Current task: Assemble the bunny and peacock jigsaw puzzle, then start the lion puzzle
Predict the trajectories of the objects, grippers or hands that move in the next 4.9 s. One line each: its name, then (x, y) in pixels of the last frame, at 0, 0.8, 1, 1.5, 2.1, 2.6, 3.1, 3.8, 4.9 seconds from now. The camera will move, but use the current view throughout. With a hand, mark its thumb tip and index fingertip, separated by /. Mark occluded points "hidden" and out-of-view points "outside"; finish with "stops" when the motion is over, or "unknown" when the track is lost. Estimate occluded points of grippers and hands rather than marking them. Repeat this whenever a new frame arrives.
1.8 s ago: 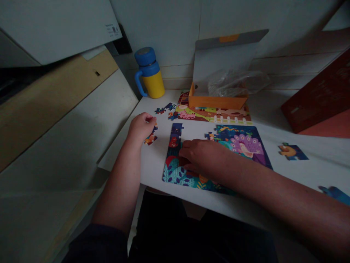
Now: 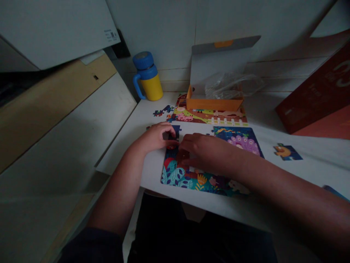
navy puzzle piece with orange spot: (149, 127) (149, 127) (149, 127) (149, 127) (150, 127) (169, 126) (185, 131) (191, 129) (191, 127)
left hand: (178, 143)/(173, 139) (178, 144)/(174, 140) (172, 131)/(171, 132) (152, 128)/(145, 128) (156, 133)/(147, 130) (171, 130)/(170, 128) (180, 138)/(182, 132) (181, 134)/(183, 127) (185, 133)/(186, 127)
right hand: (186, 161)/(183, 154) (187, 170)/(184, 172) (187, 169)/(186, 174) (190, 173)/(185, 178) (189, 173)/(185, 178) (195, 136)/(194, 138) (187, 135)/(186, 134) (191, 126)/(194, 129) (187, 135)/(188, 127)

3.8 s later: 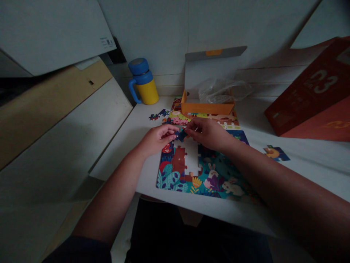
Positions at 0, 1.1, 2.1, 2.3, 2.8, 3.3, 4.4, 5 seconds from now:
navy puzzle piece with orange spot: (182, 134) (181, 133) (179, 139) (179, 139) (177, 140) (178, 140) (185, 139) (188, 140)
left hand: (176, 137)/(179, 131) (180, 137)/(181, 131) (173, 135)/(175, 135) stops
right hand: (186, 130)/(188, 133) (182, 139)/(183, 131) (186, 138)/(184, 135) (185, 139)/(182, 136) (184, 140)/(181, 136) (185, 141)/(181, 139) (191, 136)/(189, 134) (195, 138)/(191, 137)

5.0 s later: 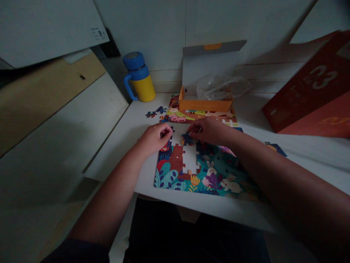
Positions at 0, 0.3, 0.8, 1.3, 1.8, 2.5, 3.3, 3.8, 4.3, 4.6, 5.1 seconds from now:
left hand: (170, 134)/(172, 135) (170, 134)/(172, 135) (175, 139)/(174, 136) (175, 137)/(175, 137) (176, 137)/(176, 137) (180, 141)/(181, 139) (178, 140)/(177, 142) (178, 141)/(173, 144) (176, 139)/(171, 143) (153, 121)/(153, 124) (149, 145)/(143, 137)
right hand: (193, 136)/(189, 134) (190, 131)/(187, 129) (190, 135)/(183, 125) (190, 136)/(185, 132) (192, 139)/(193, 141) (192, 139)/(200, 143) (191, 146)/(189, 137) stops

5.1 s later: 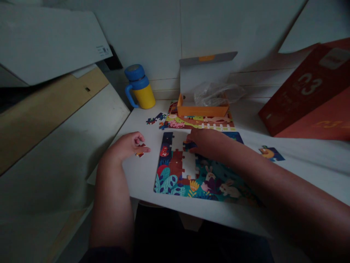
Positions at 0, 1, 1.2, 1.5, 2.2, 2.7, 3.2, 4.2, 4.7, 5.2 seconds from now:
orange and teal puzzle piece: (141, 150) (146, 147) (147, 147) (147, 147) (148, 145) (154, 146) (167, 149) (175, 154) (186, 162) (190, 167)
left hand: (150, 151)/(143, 143) (150, 151)/(148, 145) (151, 152)/(149, 145) (151, 152)/(150, 146) (152, 150)/(151, 144) (158, 146)/(156, 141) (168, 150)/(167, 147) (177, 149)/(176, 138) (175, 143)/(173, 140) (175, 145)/(172, 147)
right hand: (192, 150)/(188, 142) (192, 150)/(188, 142) (191, 150)/(187, 143) (191, 150)/(187, 143) (191, 150)/(188, 143) (191, 150)/(187, 143) (186, 150)/(184, 143) (175, 154)/(179, 153) (186, 167)/(196, 172) (191, 171)/(186, 166)

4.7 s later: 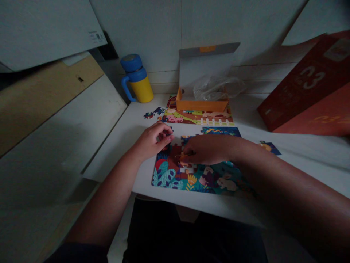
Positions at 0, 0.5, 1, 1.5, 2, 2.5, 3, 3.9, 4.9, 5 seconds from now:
orange and teal puzzle piece: (185, 156) (188, 161) (188, 165) stops
navy puzzle piece with red tip: (149, 115) (149, 115) (149, 115) (149, 115) (149, 115) (148, 115) (147, 113) (175, 137) stops
left hand: (173, 137)/(171, 135) (173, 140)/(170, 141) (173, 141)/(170, 142) (173, 141)/(170, 142) (170, 138)/(168, 140) (151, 120)/(149, 115) (153, 117)/(147, 113) (179, 139)/(175, 138) (176, 131)/(172, 131) (169, 120)/(169, 121)
right hand: (184, 161)/(194, 166) (189, 165)/(184, 161) (190, 170)/(188, 159) (190, 172)/(186, 159) (190, 167)/(189, 162) (189, 169)/(190, 163) (189, 169)/(189, 163) (192, 169)/(189, 169) stops

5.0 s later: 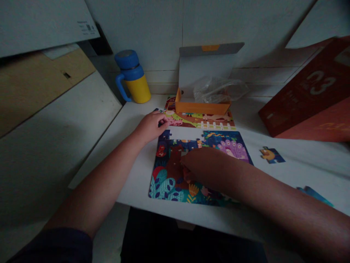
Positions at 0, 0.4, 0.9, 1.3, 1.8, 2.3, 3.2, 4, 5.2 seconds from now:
dark blue edge puzzle piece: (158, 110) (155, 112) (146, 115) (145, 113) (175, 129) (176, 134) stops
blue and orange edge puzzle piece: (160, 122) (160, 122) (160, 122) (160, 122) hidden hidden (158, 119) (175, 119) (188, 133)
left hand: (168, 123)/(167, 124) (156, 117)/(159, 114) (150, 119)/(147, 114) (150, 118)/(146, 110) (176, 129)/(175, 123) (177, 133)/(178, 129) (164, 121)/(165, 120) (172, 120)/(166, 118) (173, 134)/(172, 135)
right hand: (193, 177)/(191, 176) (193, 178)/(191, 176) (193, 178)/(190, 177) (191, 176)/(191, 176) (195, 178)/(190, 176) (195, 179)/(189, 176) (193, 179)/(190, 178) (182, 144)/(183, 134) (192, 130)/(192, 131)

